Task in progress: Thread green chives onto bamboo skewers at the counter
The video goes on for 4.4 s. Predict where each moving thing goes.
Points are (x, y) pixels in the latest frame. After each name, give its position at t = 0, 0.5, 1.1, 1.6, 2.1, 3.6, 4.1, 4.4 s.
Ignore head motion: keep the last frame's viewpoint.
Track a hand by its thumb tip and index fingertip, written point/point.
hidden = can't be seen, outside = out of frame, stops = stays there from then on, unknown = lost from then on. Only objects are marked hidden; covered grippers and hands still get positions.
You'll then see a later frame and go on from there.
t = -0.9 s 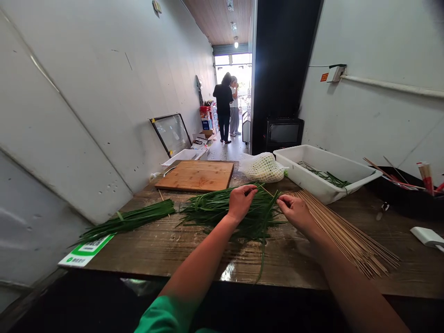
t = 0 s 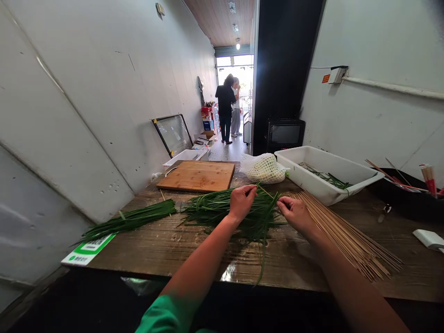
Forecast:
left hand: (256, 188)/(259, 188) (257, 190)/(261, 188) (259, 203)/(258, 202) (261, 206)/(260, 205) (258, 196)/(260, 195) (254, 191)/(257, 190) (264, 197)/(267, 196) (258, 193)/(261, 193)

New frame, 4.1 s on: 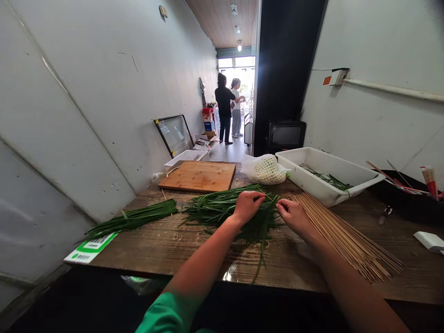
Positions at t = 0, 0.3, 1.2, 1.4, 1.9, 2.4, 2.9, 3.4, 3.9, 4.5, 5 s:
left hand: (264, 198)/(268, 197) (259, 194)/(262, 194) (266, 218)/(261, 221) (269, 223)/(263, 222) (266, 206)/(265, 208) (256, 187)/(256, 190) (259, 190)/(259, 188) (258, 189)/(258, 188) (258, 189)/(258, 188) (263, 192)/(262, 190) (260, 200)/(260, 199)
right hand: (276, 205)/(275, 211) (280, 201)/(278, 206) (285, 199)/(282, 203) (284, 198)/(281, 202) (282, 198)/(280, 201) (279, 201)/(279, 207) (277, 203)/(279, 211) (277, 203)/(279, 212) (277, 204)/(277, 212) (277, 204)/(277, 212) (281, 200)/(280, 206)

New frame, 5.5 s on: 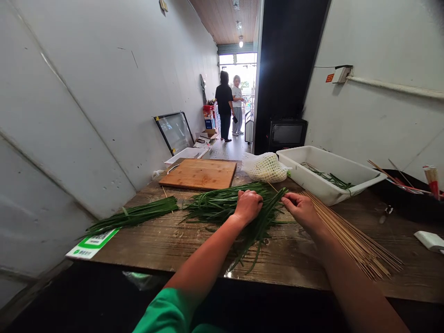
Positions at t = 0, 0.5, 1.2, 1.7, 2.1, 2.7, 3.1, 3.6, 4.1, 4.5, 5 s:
left hand: (262, 203)/(262, 203) (259, 191)/(260, 188) (258, 190)/(262, 187) (259, 187)/(262, 186) (258, 187)/(261, 184) (272, 199)/(276, 196) (261, 202)/(260, 201) (257, 198)/(258, 199) (258, 189)/(261, 185) (259, 186)/(262, 187) (260, 186)/(261, 184)

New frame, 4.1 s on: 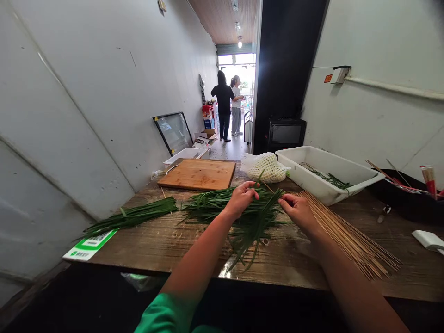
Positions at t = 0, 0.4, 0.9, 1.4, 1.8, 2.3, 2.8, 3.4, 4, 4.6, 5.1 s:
left hand: (257, 189)/(260, 186) (258, 186)/(261, 188) (259, 186)/(260, 184) (256, 188)/(260, 184) (265, 198)/(271, 194) (260, 203)/(259, 202) (257, 195)/(258, 197) (254, 195)/(253, 196) (255, 191)/(258, 188) (255, 188)/(254, 189) (260, 182)/(260, 184)

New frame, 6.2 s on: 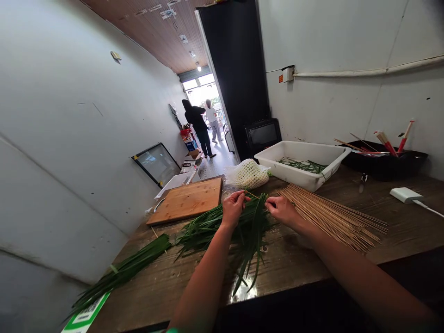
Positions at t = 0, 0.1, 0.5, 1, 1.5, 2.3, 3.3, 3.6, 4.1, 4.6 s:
left hand: (246, 193)/(247, 192) (246, 193)/(246, 192) (246, 193)/(247, 191) (246, 193)/(247, 191) (246, 194)/(248, 191) (244, 193)/(246, 190) (256, 203)/(261, 199) (249, 201)/(252, 201) (250, 211)/(252, 210) (250, 201)/(252, 202)

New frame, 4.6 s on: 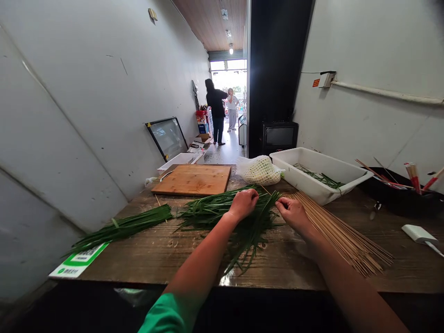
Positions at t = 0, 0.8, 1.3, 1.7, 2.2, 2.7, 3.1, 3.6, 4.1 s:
left hand: (257, 197)/(259, 198) (253, 191)/(257, 191) (254, 189)/(256, 190) (255, 189)/(257, 190) (266, 197)/(268, 197) (258, 207)/(258, 206) (257, 204)/(257, 206) (260, 201)/(261, 201) (256, 191)/(259, 194)

